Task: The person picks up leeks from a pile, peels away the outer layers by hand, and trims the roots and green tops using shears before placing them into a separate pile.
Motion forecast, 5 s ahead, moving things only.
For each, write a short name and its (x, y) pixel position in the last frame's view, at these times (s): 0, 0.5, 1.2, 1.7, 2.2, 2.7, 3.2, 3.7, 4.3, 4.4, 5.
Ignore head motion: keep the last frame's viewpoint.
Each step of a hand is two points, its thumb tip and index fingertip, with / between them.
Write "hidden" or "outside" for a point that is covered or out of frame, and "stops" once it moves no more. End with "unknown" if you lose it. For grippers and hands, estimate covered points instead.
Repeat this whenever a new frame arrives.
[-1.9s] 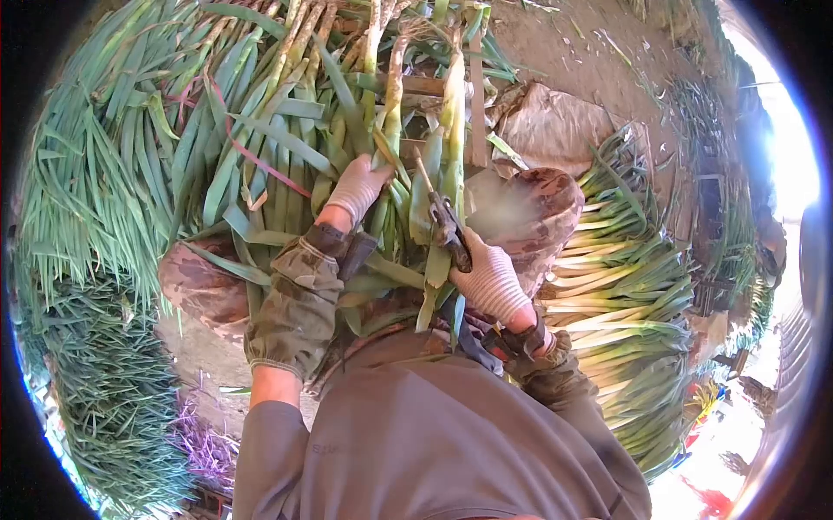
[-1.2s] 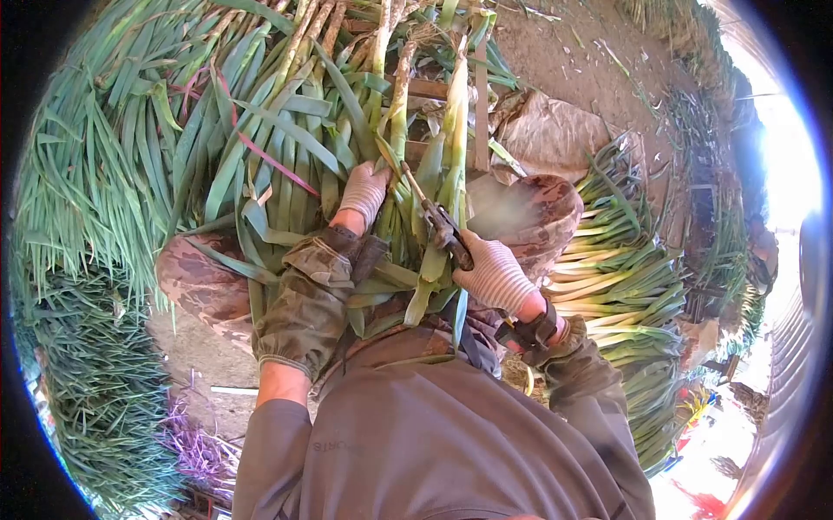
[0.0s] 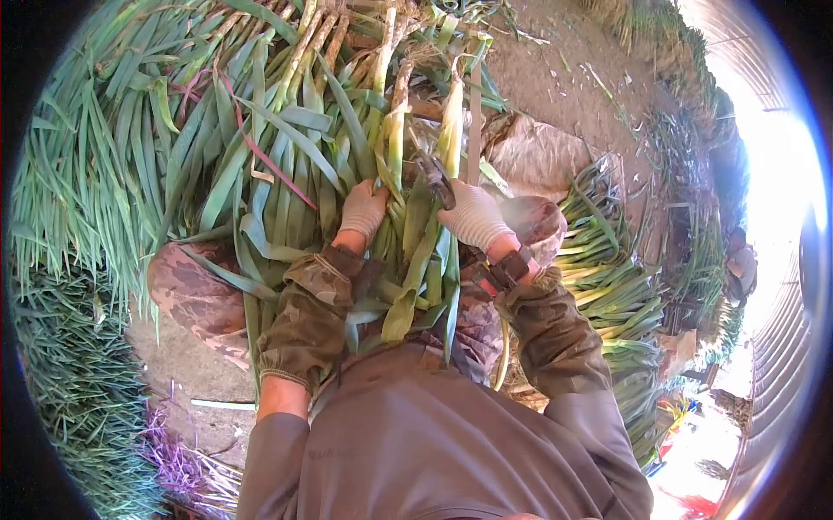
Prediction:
metal air blow gun with thin nozzle: (436, 179) (435, 144) (444, 152) (438, 161) (414, 175) (409, 132) (404, 80) (408, 87) (419, 137) (401, 156) (378, 164)
leek with long green leaves: (393, 166) (398, 164) (409, 165) (442, 159) (429, 149) stops
leek with long green leaves: (374, 117) (374, 117) (374, 117) (374, 117) (373, 122) (374, 115) (377, 102) (379, 102) (423, 129) (412, 142) (412, 142)
left hand: (386, 186)/(376, 191) (386, 184)/(387, 194) (399, 188)/(406, 187) (432, 216)/(427, 209) (376, 153)/(373, 142) (391, 152)/(372, 131) (380, 131)/(367, 114) (377, 131)/(365, 118) (392, 159)/(389, 153) (361, 142)/(357, 137) (342, 128)/(344, 128)
right hand: (442, 212)/(454, 196) (437, 171)/(450, 158) (452, 190)/(459, 170) (442, 200)/(450, 181) (420, 209)/(431, 191) (414, 164)/(427, 150) (406, 102)/(418, 97) (410, 115)/(417, 106) (422, 181)/(433, 167) (402, 191)/(414, 178) (376, 200)/(397, 188)

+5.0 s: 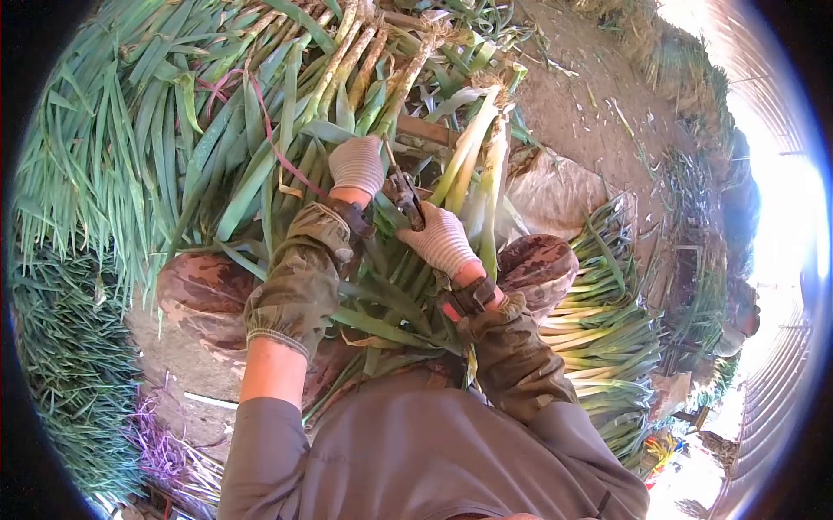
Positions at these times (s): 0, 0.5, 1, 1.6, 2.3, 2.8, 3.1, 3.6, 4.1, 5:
metal air blow gun with thin nozzle: (405, 195) (408, 167) (423, 124) (439, 112) (462, 160) (466, 147) (432, 196) (437, 221) (422, 195) (413, 165)
leek with long green leaves: (380, 135) (381, 135) (386, 130) (394, 134) (411, 162) (451, 179) (423, 171) stops
slender leek with green leaves: hidden hidden hidden hidden hidden (405, 145) (395, 146) (394, 156) (390, 164) (386, 167)
left hand: (372, 152)/(373, 151) (376, 155)/(374, 152) (382, 163)/(374, 150) (386, 159)/(376, 153) (410, 183)/(393, 177) (445, 219)/(433, 207) (402, 176)/(378, 160) (396, 178)/(396, 177) (388, 181)/(386, 183) (384, 183)/(383, 184)
right hand: (399, 232)/(421, 221) (398, 199)/(420, 191) (413, 153)/(432, 149) (431, 143)/(449, 141) (454, 194)/(468, 190) (458, 178)/(471, 177) (436, 231)/(448, 217) (439, 261)/(448, 232) (426, 228)/(437, 210) (417, 198)/(433, 188)

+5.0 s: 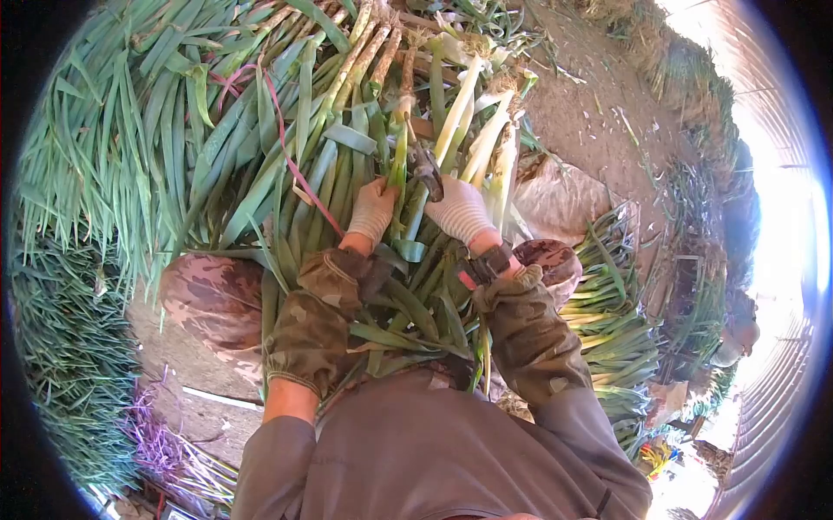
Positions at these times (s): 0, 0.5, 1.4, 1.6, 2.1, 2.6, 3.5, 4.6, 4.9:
metal air blow gun with thin nozzle: (426, 169) (426, 123) (470, 215) (470, 220) (462, 243) (465, 248) (493, 290) stops
slender leek with green leaves: (398, 169) (400, 162) (396, 150) (390, 142) (382, 162) (402, 212) (450, 245) (546, 285) (497, 271)
left hand: (396, 186)/(394, 186) (397, 189)/(397, 186) (411, 153)/(403, 140) (396, 144)/(388, 131) (389, 151)/(390, 160) (403, 214)/(397, 214) (438, 258)/(435, 246) outside outside
right hand: (428, 202)/(444, 192) (423, 150)/(440, 144) (463, 257)/(466, 237) (461, 260)/(464, 240) (457, 284)/(457, 260) (453, 284)/(461, 272) (501, 234)/(502, 219) (559, 239)/(522, 252) (551, 188)/(541, 173)

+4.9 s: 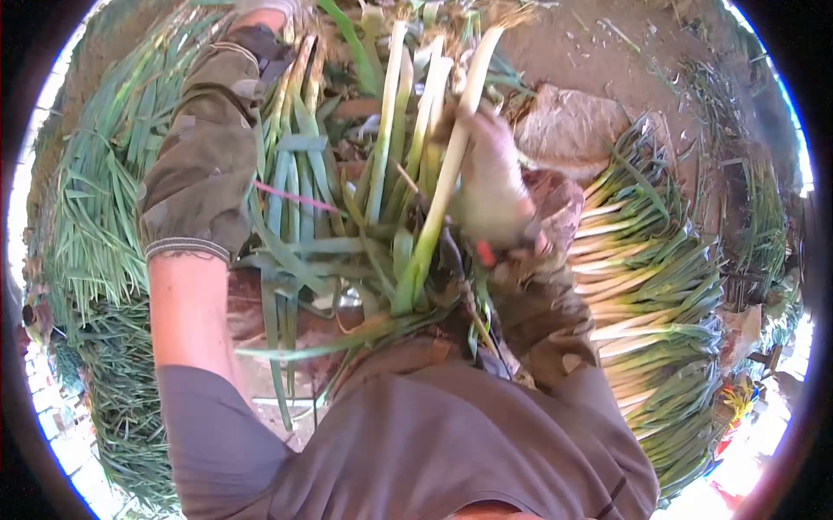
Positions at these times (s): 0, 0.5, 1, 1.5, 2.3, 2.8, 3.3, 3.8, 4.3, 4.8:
metal air blow gun with thin nozzle: (445, 240) (445, 240) (445, 240) (445, 240) (445, 240) (442, 205) (431, 211) (462, 168) (436, 199) (420, 190)
slender leek with green leaves: (437, 214) (398, 165) (400, 171) (426, 110) (329, 116) (166, 447) hidden hidden hidden hidden
pink tie string: (273, 191) (273, 191) (273, 191) (273, 191) (273, 191) (273, 191) (273, 191) (273, 191) (244, 183) (221, 211)
left hand: outside (410, 176)/(407, 178) (385, 197)/(384, 195) (291, 110)/(291, 89) (351, 157)/(370, 130) (166, 450)/(161, 447) (252, 284)/(248, 260) (392, 203)/(380, 181) (272, 172)/(252, 166) (227, 182)/(229, 162)
right hand: (460, 108)/(451, 98) (474, 78)/(470, 71) (511, 147)/(506, 123) (528, 152)/(531, 170) (411, 206)/(414, 205) (418, 190)/(438, 168) (422, 234)/(435, 201) (449, 181)/(467, 163) (420, 228)/(438, 180) (419, 238)/(425, 184)

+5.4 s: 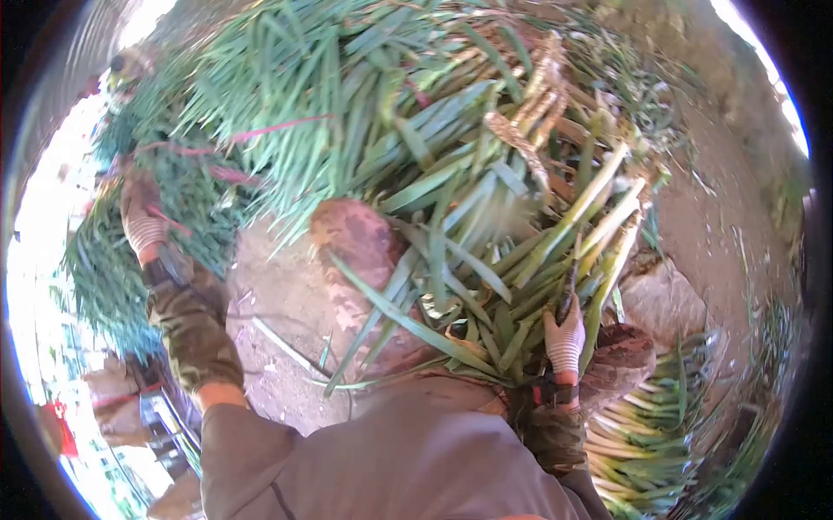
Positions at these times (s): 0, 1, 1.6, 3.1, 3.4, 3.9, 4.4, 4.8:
metal air blow gun with thin nozzle: (569, 289) hidden (546, 232) (534, 289) (531, 275) (540, 277) (524, 276) (528, 258)
leek with brownish stalk: (528, 178) (528, 178) (528, 178) (528, 178) (519, 208) (530, 216) (519, 213) (523, 212)
left hand: (136, 183)/(137, 171) (156, 289)/(133, 288) (486, 245)/(490, 226) (501, 195)/(504, 167) (512, 223)/(494, 189) (520, 213)/(512, 208) (509, 224)/(501, 206) (512, 226)/(501, 209)
right hand: (546, 313)/(577, 292) (554, 323)/(562, 310) (524, 272)/(537, 266) (517, 318)/(534, 306) (512, 298)/(533, 291) (514, 302)/(535, 293) (504, 295)/(525, 297) (506, 280)/(529, 284)

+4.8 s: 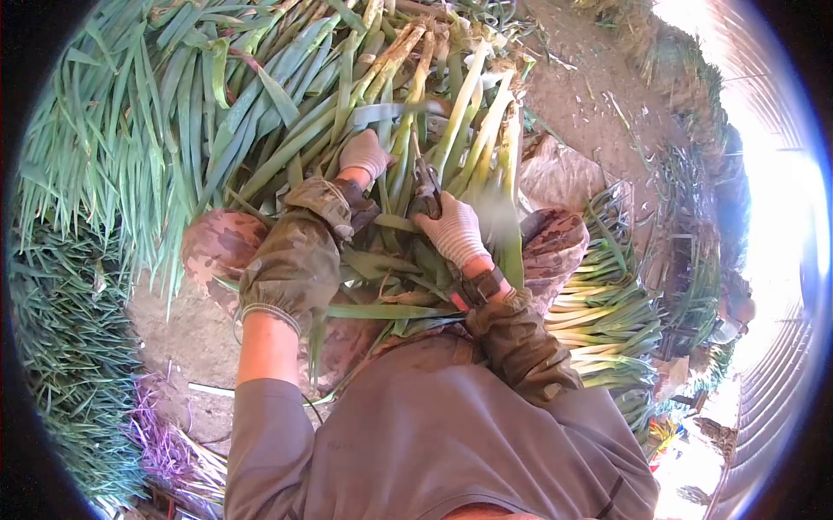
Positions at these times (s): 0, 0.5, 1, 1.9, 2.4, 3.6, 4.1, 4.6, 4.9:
metal air blow gun with thin nozzle: (426, 186) (429, 142) (435, 91) (409, 150) (418, 171) (434, 83) (434, 83) (447, 86) (391, 139)
leek with brownish stalk: (402, 140) (403, 134) (405, 130) (410, 109) stops
leek with brownish stalk: (366, 104) (366, 104) (366, 104) (366, 104) (373, 108) (386, 117) (388, 117) (386, 115) (383, 108)
left hand: (394, 160)/(373, 147) (389, 155)/(374, 145) (388, 157)/(374, 146) (372, 130)/(367, 119) (369, 152)/(362, 145) (396, 178)/(387, 162) (393, 181)/(390, 165) (390, 173)/(389, 166) (351, 125)/(343, 113)
right hand: (415, 218)/(439, 211) (418, 167)/(441, 164) (422, 109)/(446, 110) (398, 181)/(420, 177) (406, 202)/(423, 190) (421, 106)/(442, 105) (421, 104)/(444, 104) (432, 101)/(452, 103) (387, 172)/(411, 163)

